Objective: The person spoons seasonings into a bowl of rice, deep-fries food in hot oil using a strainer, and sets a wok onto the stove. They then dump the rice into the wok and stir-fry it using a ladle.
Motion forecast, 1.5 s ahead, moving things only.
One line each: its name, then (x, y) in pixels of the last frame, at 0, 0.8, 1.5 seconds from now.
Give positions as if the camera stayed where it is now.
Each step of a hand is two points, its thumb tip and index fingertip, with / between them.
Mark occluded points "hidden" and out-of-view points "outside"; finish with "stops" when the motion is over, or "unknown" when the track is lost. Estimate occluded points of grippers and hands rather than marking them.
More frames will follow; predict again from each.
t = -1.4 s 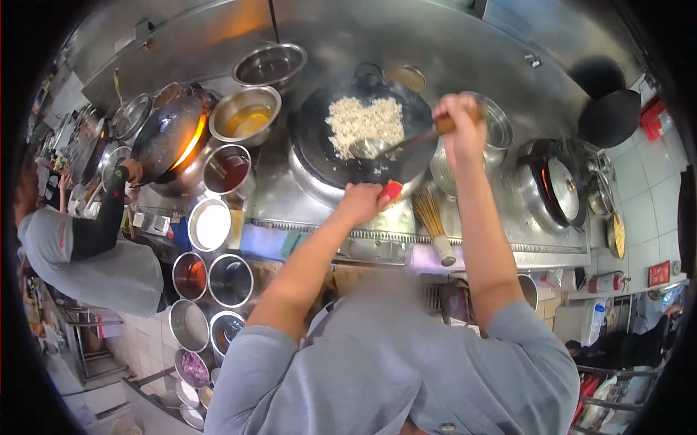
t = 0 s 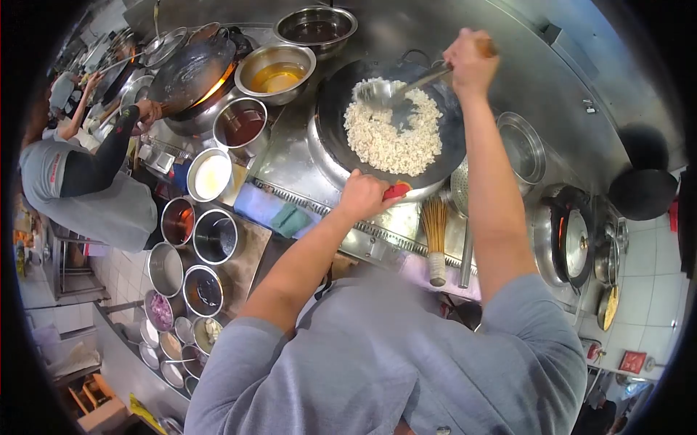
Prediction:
metal ladle with wooden handle: (419, 82) (489, 113) (498, 133)
right hand: (465, 19)/(472, 43) (535, 72)/(533, 85) (555, 78)/(552, 101)

